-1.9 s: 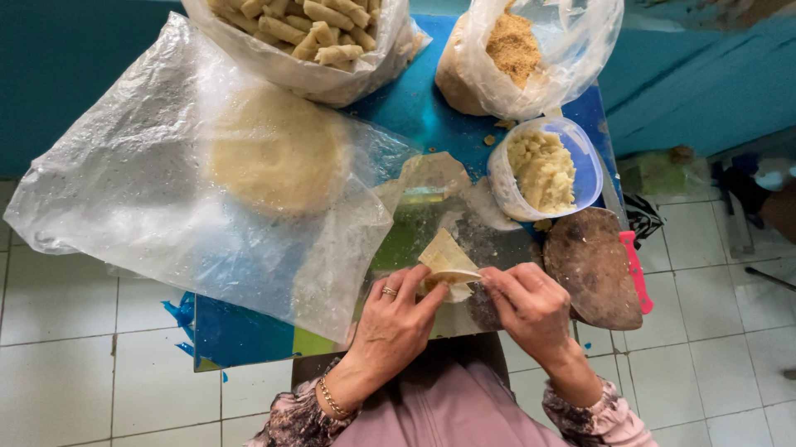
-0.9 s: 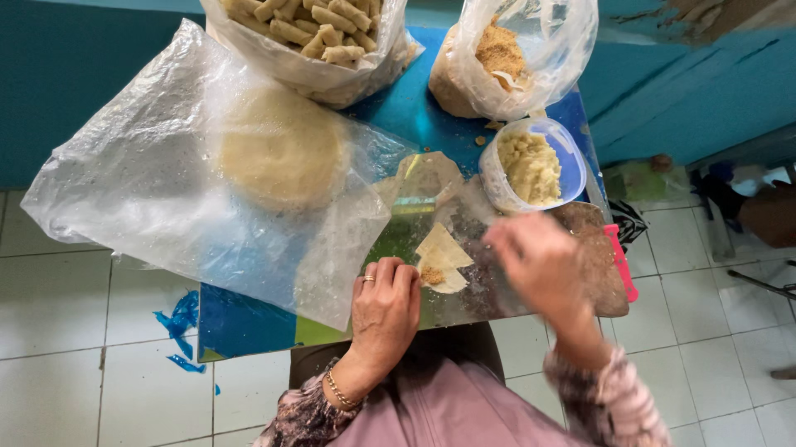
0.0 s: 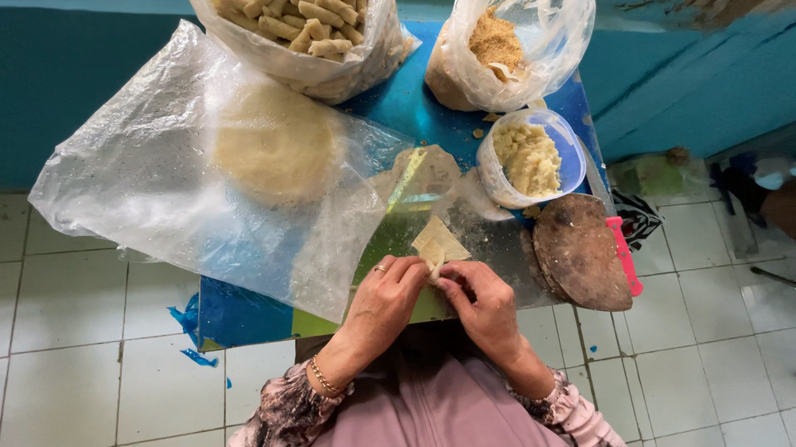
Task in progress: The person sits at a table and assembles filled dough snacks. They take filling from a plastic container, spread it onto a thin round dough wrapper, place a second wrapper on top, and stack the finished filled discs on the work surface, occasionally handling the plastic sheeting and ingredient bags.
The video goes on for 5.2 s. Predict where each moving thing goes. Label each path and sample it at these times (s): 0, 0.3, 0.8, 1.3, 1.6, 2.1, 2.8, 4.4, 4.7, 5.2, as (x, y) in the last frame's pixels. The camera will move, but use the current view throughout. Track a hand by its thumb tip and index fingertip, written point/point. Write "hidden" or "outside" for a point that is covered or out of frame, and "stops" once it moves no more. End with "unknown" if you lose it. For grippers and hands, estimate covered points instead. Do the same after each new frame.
small white plastic spoon: (500, 71) (500, 71) (500, 71) (500, 71) (500, 71) (500, 71) (500, 71) hidden (531, 53) (448, 227)
triangular dough wrapper piece: (435, 271) (430, 274) (432, 281) (431, 281) (431, 279) (431, 279) (431, 287) hidden hidden hidden
left hand: (414, 286)/(423, 271) (411, 282)/(420, 272) (426, 297)/(427, 296) (429, 307)/(429, 295) (424, 292)/(422, 292) (425, 296)/(424, 292) (426, 294)/(423, 292) outside (427, 280)/(424, 264) (412, 268)/(413, 241)
right hand: (443, 279)/(448, 267) (436, 283)/(435, 266) (441, 299)/(442, 293) (439, 294)/(440, 288) (439, 296)/(440, 287) (441, 294)/(441, 285) (441, 294)/(444, 287) (491, 63)/(493, 66) (544, 42)/(541, 49) (471, 226)/(472, 222)

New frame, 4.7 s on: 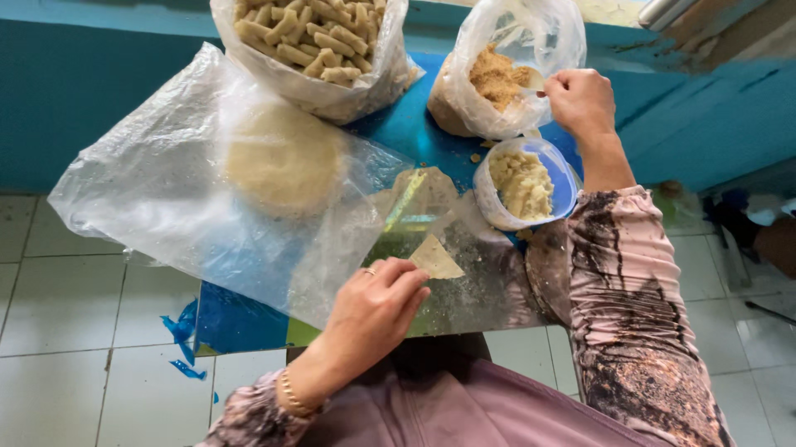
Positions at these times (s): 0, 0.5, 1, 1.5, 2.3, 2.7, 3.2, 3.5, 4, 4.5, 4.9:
small white plastic spoon: (532, 82) (448, 243) (454, 250) (524, 51) hidden hidden hidden hidden hidden hidden hidden
triangular dough wrapper piece: (435, 260) (436, 262) (440, 262) (446, 260) (438, 259) (437, 256) (440, 249) (437, 245) (434, 239) (439, 267) (447, 266)
left hand: (425, 292)/(422, 277) (411, 281)/(413, 255) (415, 282)/(428, 255) (432, 283)/(434, 249) (418, 268)/(417, 261) (422, 277)/(427, 257) (427, 276)/(430, 268) (425, 260)/(430, 259) (427, 240)/(425, 229) (428, 294)/(431, 284) (438, 279)/(441, 279)
right hand: (544, 73)/(542, 78) (470, 243)/(471, 239) (475, 252)/(476, 248) (544, 49)/(537, 53) (458, 275)/(463, 270) (446, 281)/(453, 262) (447, 280)/(444, 263) (439, 259)/(446, 253) (437, 256)/(441, 250) (444, 279)/(446, 274) (453, 279)/(456, 274)

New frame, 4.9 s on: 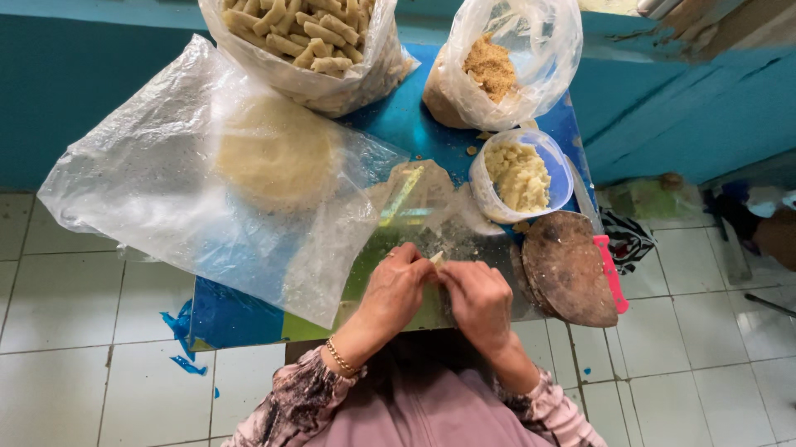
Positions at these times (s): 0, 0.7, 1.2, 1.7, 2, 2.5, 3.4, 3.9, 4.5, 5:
left hand: (427, 273)/(430, 273) (433, 268)/(432, 268) (428, 269)/(432, 268) (431, 264)/(433, 258) (432, 258)/(431, 259) (431, 260)/(435, 255) (430, 264)/(435, 261) (431, 262)/(434, 260) (420, 264)/(429, 255) (426, 263)/(428, 256)
right hand: (442, 273)/(445, 268) (449, 271)/(446, 263) (444, 264)/(447, 257) (443, 260)/(446, 255) (448, 256)/(450, 250) (445, 251)/(448, 245) (511, 213)/(526, 199) (519, 212)/(529, 200) (467, 258)/(446, 245) (470, 253)/(454, 233)

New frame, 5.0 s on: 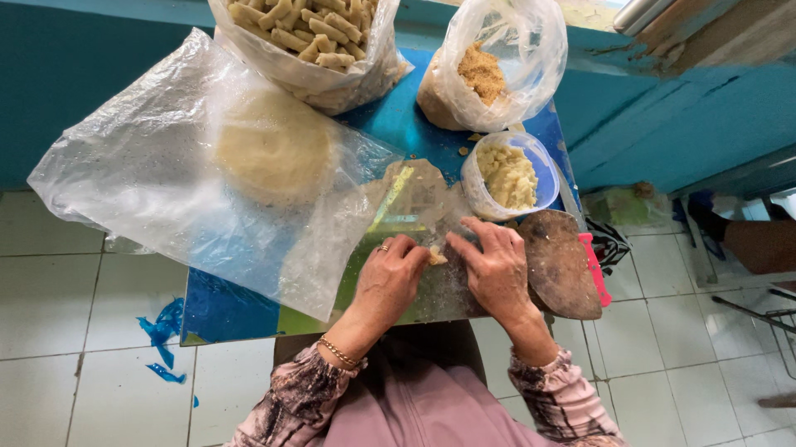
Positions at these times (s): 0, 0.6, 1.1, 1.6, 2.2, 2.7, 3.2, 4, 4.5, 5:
large clear plastic bag of round wrappers: (224, 179) (224, 179) (224, 179) (228, 189) (246, 167) (275, 212) (325, 295) (324, 258) (315, 251) (329, 248)
left hand: (423, 264)/(424, 257) (274, 286)/(256, 268) (245, 245)/(209, 226) (230, 208)/(235, 204) (139, 149)/(127, 132) (193, 261)/(148, 280) (255, 282)/(242, 291) (297, 256)/(276, 283) (274, 265)/(263, 280) (303, 261)/(297, 275)
right hand: (465, 254)/(449, 234) (454, 276)/(462, 251) (477, 317)/(484, 298) (425, 309)/(427, 283) (395, 334)/(409, 284) (429, 207)/(419, 194) (517, 286)/(525, 278) (248, 161)/(247, 122) (252, 109)/(248, 71) (267, 98)/(263, 66)

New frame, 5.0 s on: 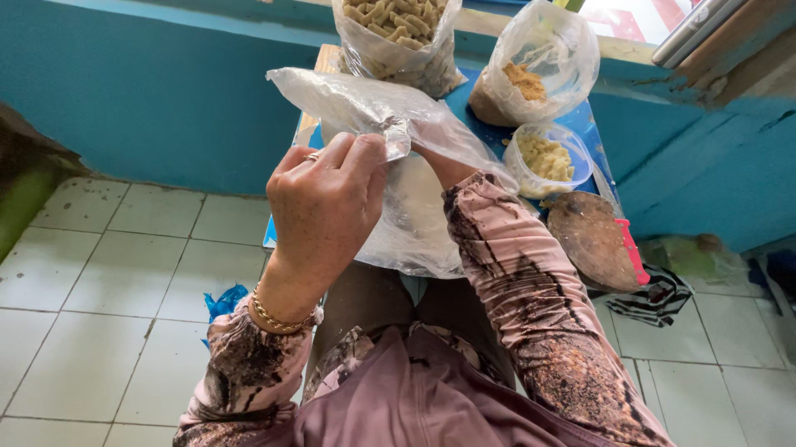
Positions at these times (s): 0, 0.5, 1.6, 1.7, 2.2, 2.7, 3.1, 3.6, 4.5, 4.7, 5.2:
triangular dough wrapper piece: (474, 220) (474, 220) (481, 214) (479, 223) (490, 263) (490, 293) (490, 287) (509, 282) (576, 206) stops
large clear plastic bag of round wrappers: (398, 161) (350, 196) (366, 193) (366, 193) (366, 193) (366, 193) (366, 193) (366, 193) (366, 193) (366, 193) (364, 178)
left hand: (381, 153)/(377, 156) (208, 181)/(207, 196) (467, 253)/(453, 247) (463, 247)/(456, 245) (473, 269)/(482, 263) (482, 305)/(481, 290) (482, 291)/(481, 281) (497, 289)/(504, 282) (414, 283)/(416, 266) (344, 288)/(311, 274) (420, 171)/(416, 155)
right hand: (360, 87)/(361, 66) (476, 323)/(468, 308) (488, 215)/(488, 210) (488, 225)/(486, 220) (489, 275)/(494, 263) (494, 298)/(496, 286) (492, 302)/(493, 282) (512, 279)/(508, 275) (582, 207)/(587, 203) (583, 209)/(599, 194) (442, 250)/(438, 214)

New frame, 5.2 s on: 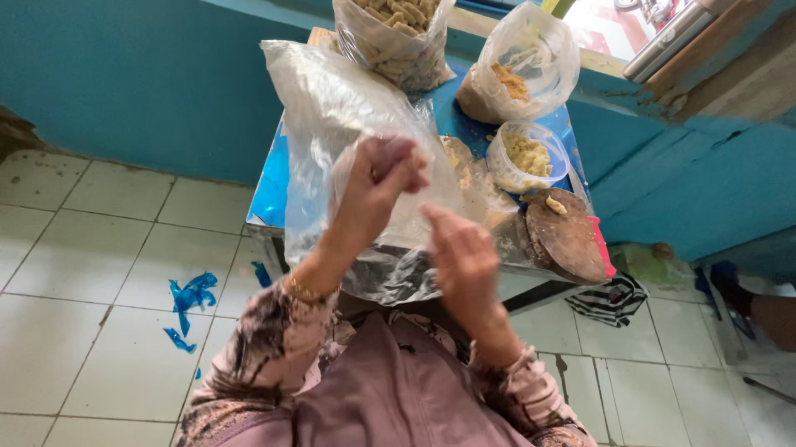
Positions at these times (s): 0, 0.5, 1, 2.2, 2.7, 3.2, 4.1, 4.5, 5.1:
large clear plastic bag of round wrappers: (354, 161) (383, 136) (379, 119) (387, 176) (331, 186) (343, 189) (332, 112) (334, 115) (323, 121)
stack of round dough wrappers: hidden hidden hidden (529, 327) (465, 208) (468, 213) stops
left hand: (411, 159)/(407, 143) (415, 104)/(410, 79) (406, 113)/(404, 84) (379, 159)/(365, 81) (308, 293)/(311, 261) (329, 150)/(266, 114) (344, 78)/(358, 76) (270, 57)/(243, 21) (293, 162)/(250, 138)
right hand: (428, 238)/(426, 201) (337, 129)/(339, 103) (350, 96)/(344, 71) (576, 284)/(544, 267) (465, 238)/(463, 221) (396, 157)/(429, 162) (393, 145)/(406, 91) (341, 175)/(322, 140) (400, 257)/(406, 225)

